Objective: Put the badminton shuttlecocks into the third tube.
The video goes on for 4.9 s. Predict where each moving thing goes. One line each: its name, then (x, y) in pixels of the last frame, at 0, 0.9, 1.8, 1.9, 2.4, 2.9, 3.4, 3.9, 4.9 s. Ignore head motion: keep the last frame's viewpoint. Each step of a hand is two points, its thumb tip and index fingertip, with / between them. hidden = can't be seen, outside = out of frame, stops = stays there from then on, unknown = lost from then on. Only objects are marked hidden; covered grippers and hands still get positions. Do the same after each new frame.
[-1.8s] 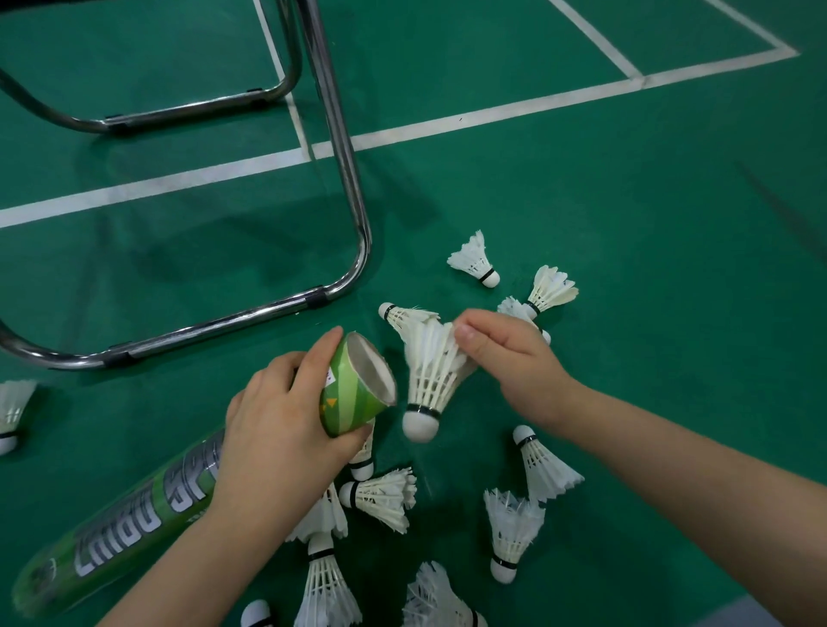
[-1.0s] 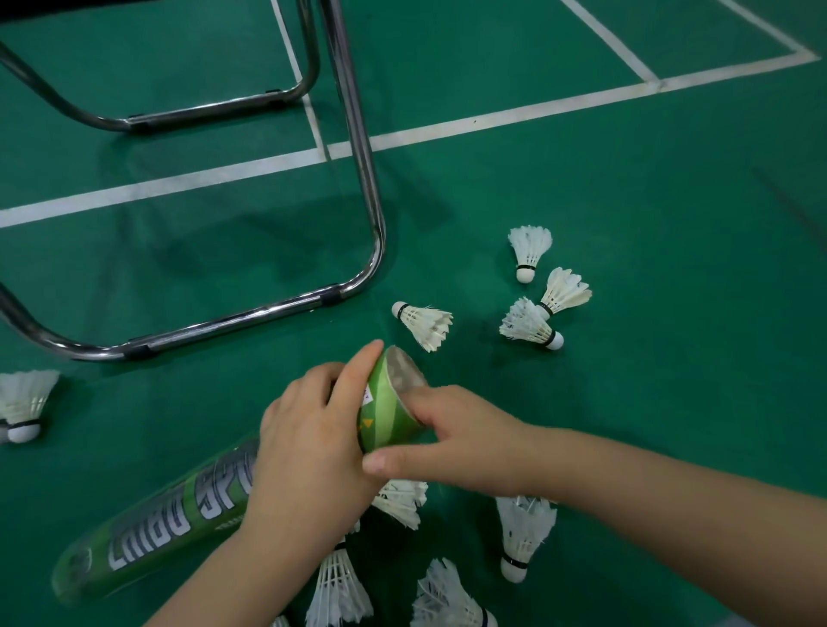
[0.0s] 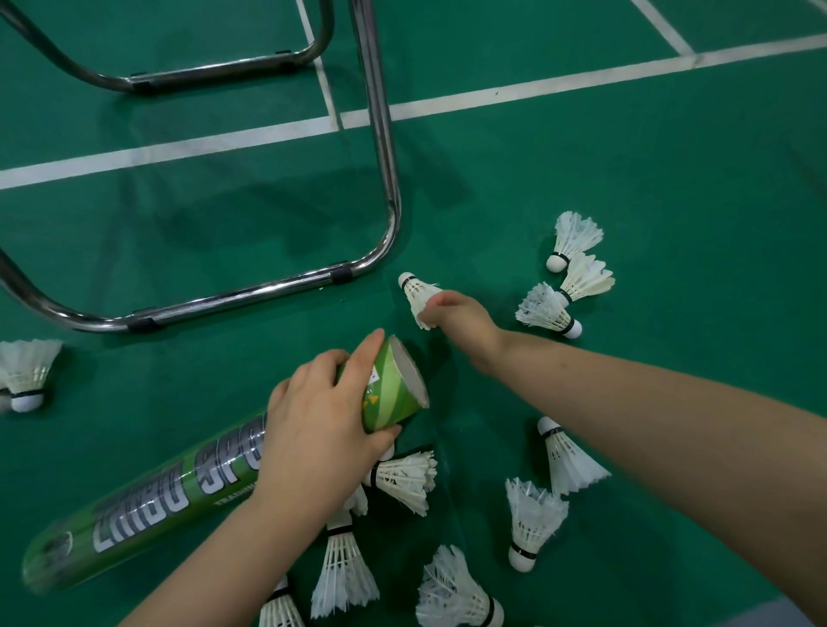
green Lingo shuttlecock tube: (222, 465) (206, 467) (243, 462) (246, 456) (304, 389) (330, 386) (336, 399) (326, 416) (322, 552)
white feather shuttlecock: (420, 297) (441, 284) hidden hidden hidden hidden hidden hidden hidden
white feather shuttlecock: (584, 279) (584, 279) (584, 279) (584, 279) (584, 279) (602, 264) (525, 302) hidden hidden
left hand: (404, 418)/(372, 315) (392, 417)/(357, 311) (417, 441)/(403, 324) (414, 436)/(409, 321) (469, 352)/(452, 251) (490, 359)/(479, 260) (496, 370)/(484, 264) (496, 388)/(482, 267) (523, 504)/(517, 365)
right hand: (419, 315)/(426, 317) (463, 253)/(461, 240) (405, 444)/(393, 436) (391, 443)/(382, 438) (609, 247)/(602, 238) (609, 254)/(611, 275) (538, 271)/(520, 314) (509, 329)/(467, 368) (558, 417)/(516, 444)

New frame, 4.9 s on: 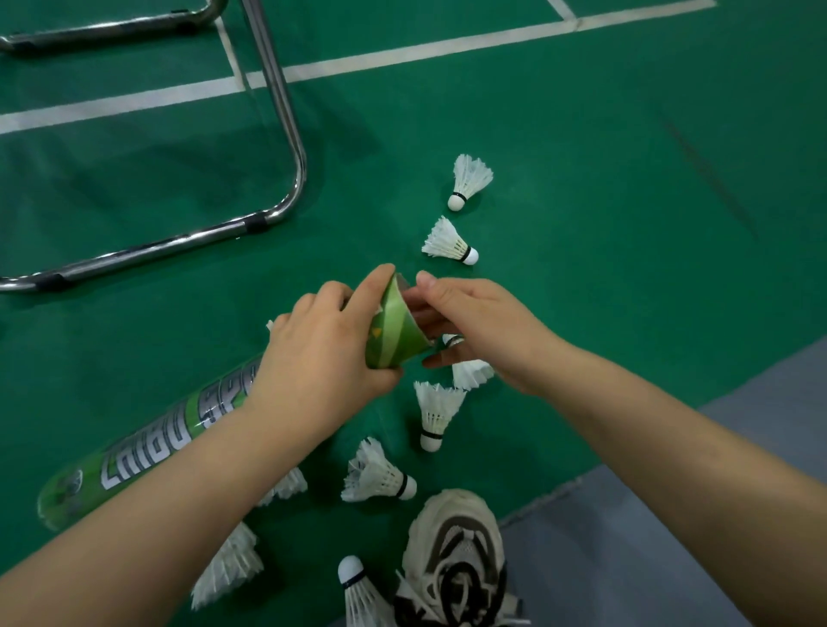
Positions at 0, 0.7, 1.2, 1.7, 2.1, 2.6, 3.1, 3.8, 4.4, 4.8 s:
green Lingo shuttlecock tube: (230, 403) (237, 442) (251, 435) (253, 430) (241, 435) (238, 435) (205, 438) (121, 413) (19, 501) (10, 526)
white feather shuttlecock: (468, 366) (461, 359) (475, 319) (465, 313) (431, 326) hidden hidden hidden hidden hidden
left hand: (403, 362)/(385, 247) (415, 397)/(400, 294) (417, 395)/(400, 294) (411, 390)/(392, 291) (400, 392)/(381, 295) (396, 393)/(378, 293) (382, 394)/(366, 296) (282, 368)/(239, 260) (223, 413)/(176, 321) (224, 423)/(179, 335)
right hand: (411, 275)/(388, 307) (478, 372)/(463, 364) (493, 318)/(496, 309) (492, 308)/(496, 296) (449, 321)/(453, 305) (393, 334)/(389, 328) (377, 408)/(357, 397) (354, 303)/(342, 313) (323, 372)/(309, 376) (341, 359)/(329, 354)

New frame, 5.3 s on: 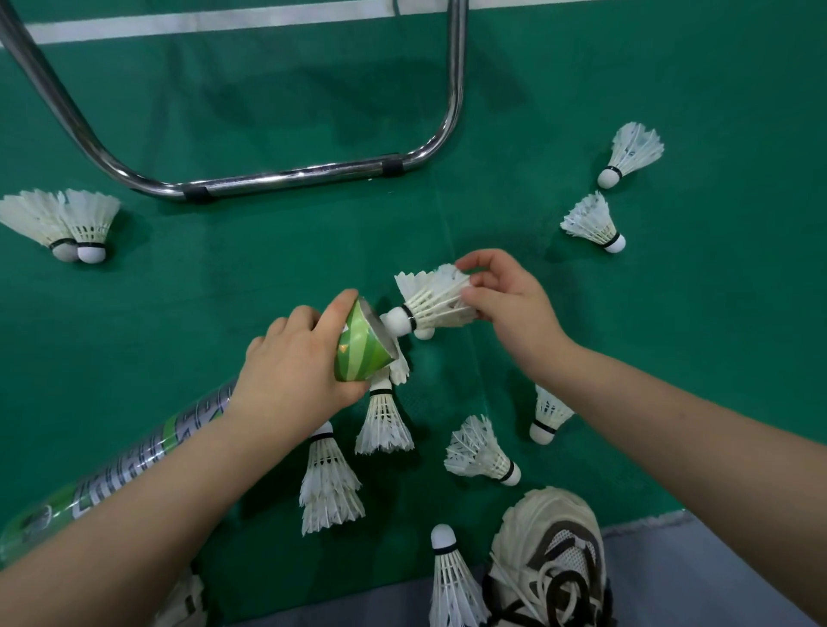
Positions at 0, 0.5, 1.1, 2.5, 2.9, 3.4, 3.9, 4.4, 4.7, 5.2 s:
green Lingo shuttlecock tube: (196, 429) (229, 420) (189, 428) (200, 440) (191, 438) (171, 440) (181, 440) (193, 437) (191, 436) (171, 410)
white feather shuttlecock: (397, 366) (397, 366) (397, 366) (397, 366) (397, 366) (397, 366) (412, 301) (384, 327) (372, 326) hidden
left hand: (375, 374)/(348, 278) (400, 377)/(379, 274) (363, 377)/(337, 281) (378, 388)/(357, 295) (373, 391)/(351, 295) (346, 383)/(323, 290) (359, 382)/(337, 291) (378, 378)/(354, 286) (373, 377)/(351, 284) (349, 355)/(316, 240)
right hand: (462, 293)/(456, 270) (438, 389)/(376, 359) (412, 273)/(399, 274) (407, 391)/(354, 379) (345, 384)/(332, 368) (391, 345)/(378, 337) (429, 296)/(420, 288) (385, 355)/(377, 327) (372, 387)/(348, 362) (325, 366)/(330, 354)

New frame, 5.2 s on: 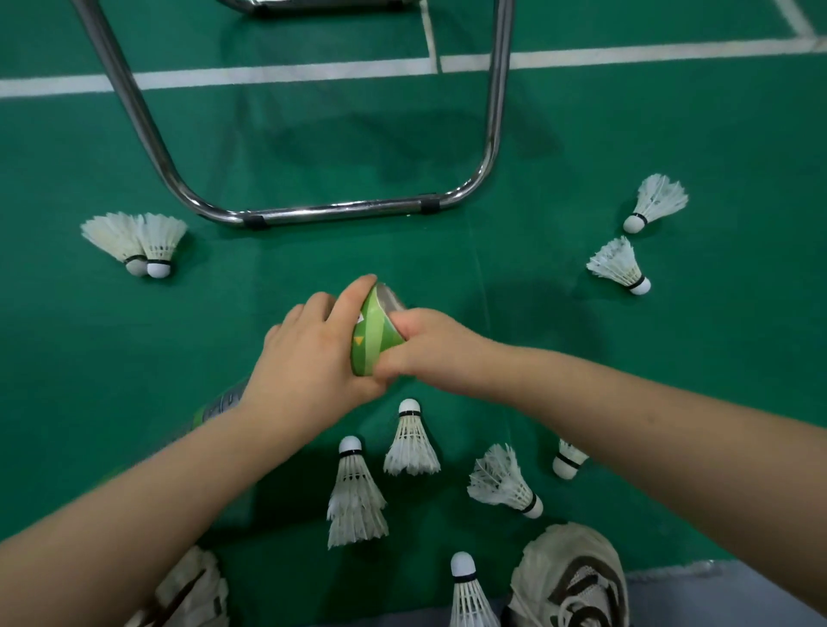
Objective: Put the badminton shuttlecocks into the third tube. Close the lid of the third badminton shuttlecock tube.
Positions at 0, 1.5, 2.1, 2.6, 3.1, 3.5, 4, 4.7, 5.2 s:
green Lingo shuttlecock tube: (233, 411) outside outside outside outside outside outside outside outside
left hand: (389, 374)/(367, 268) outside outside outside outside outside outside outside outside
right hand: (370, 382)/(375, 371) outside unknown

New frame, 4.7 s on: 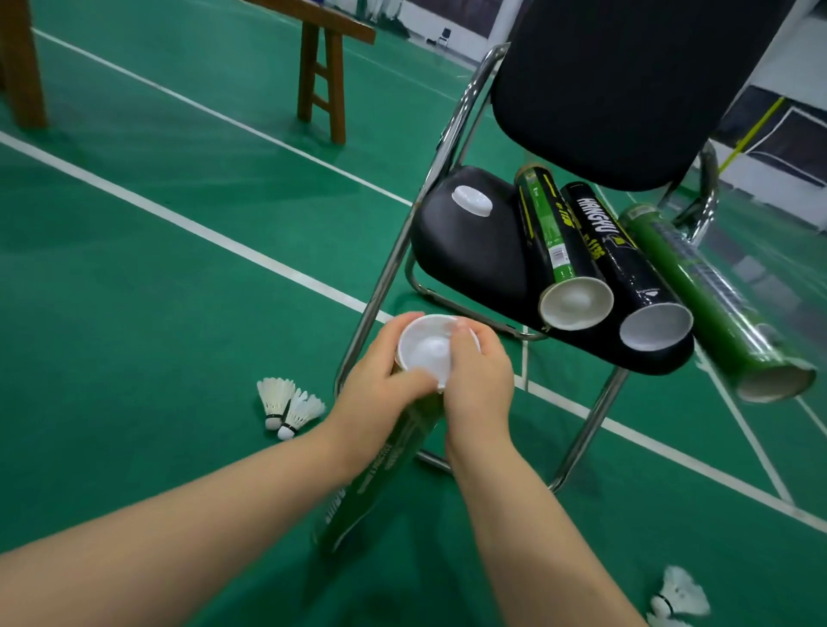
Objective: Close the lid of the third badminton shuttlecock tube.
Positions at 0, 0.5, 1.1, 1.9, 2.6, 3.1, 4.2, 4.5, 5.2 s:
white plastic tube lid: (435, 350) (427, 353) (414, 352) (413, 350) (409, 357) (417, 361) (418, 351) (415, 360) (424, 363)
left hand: (436, 381)/(443, 320) (415, 328)/(434, 325) (394, 352)/(423, 324) (401, 329)/(411, 338) (388, 351)/(411, 325) (388, 356)/(420, 323) (423, 309)/(437, 331) (425, 313)/(438, 333) (408, 339)/(421, 353)
right hand: (455, 324)/(438, 321) (441, 331)/(423, 337) (413, 348)/(410, 333) (427, 313)/(415, 324) (408, 340)/(398, 326) (412, 348)/(402, 332) (430, 330)/(432, 309) (430, 330)/(426, 313) (442, 320)/(432, 321)

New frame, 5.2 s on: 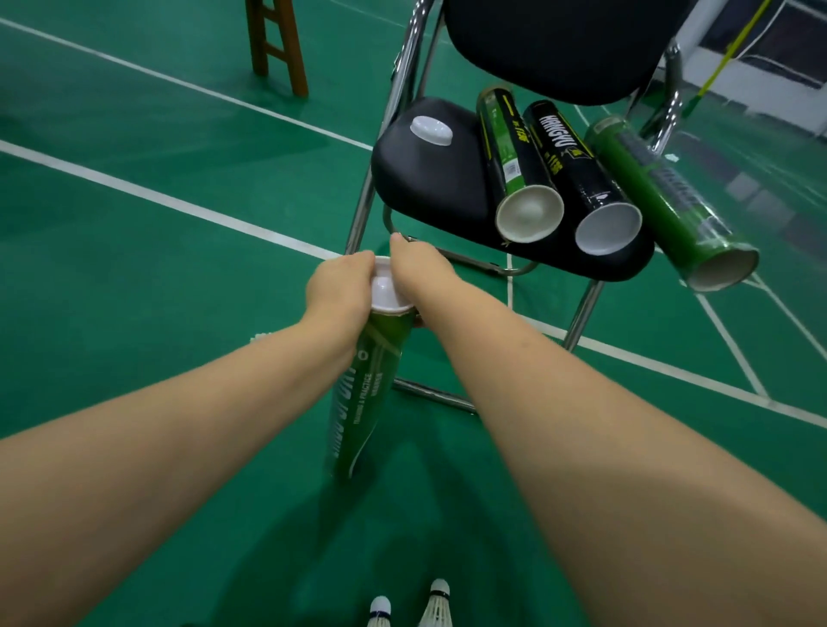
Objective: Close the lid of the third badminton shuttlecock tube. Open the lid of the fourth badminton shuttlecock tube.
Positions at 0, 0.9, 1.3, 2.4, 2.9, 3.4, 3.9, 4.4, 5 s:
green Lingo shuttlecock tube: (367, 381) (361, 380) (356, 376) (539, 295) outside outside (737, 155) (663, 175) (722, 143)
white plastic tube lid: (388, 284) (379, 286) (379, 288) (578, 311) outside outside (708, 241) (667, 251) hidden
green shuttlecock tube with silver lettering: (668, 200) (668, 200) (668, 200) (668, 200) (668, 200) (668, 200) (662, 194) (655, 189) (714, 138)
left hand: (368, 263)/(382, 275) (361, 259)/(377, 266) (376, 255)/(378, 283) (781, 412)/(717, 181) outside outside (699, 288)/(768, 201) (660, 257)/(700, 207) (739, 257)/outside
right hand: (400, 243)/(395, 248) (392, 276)/(386, 267) (349, 237)/(379, 286) (492, 382)/(481, 192) (677, 146)/outside (779, 177)/outside (669, 250)/(711, 180) (654, 269)/(712, 192) (749, 237)/(819, 172)

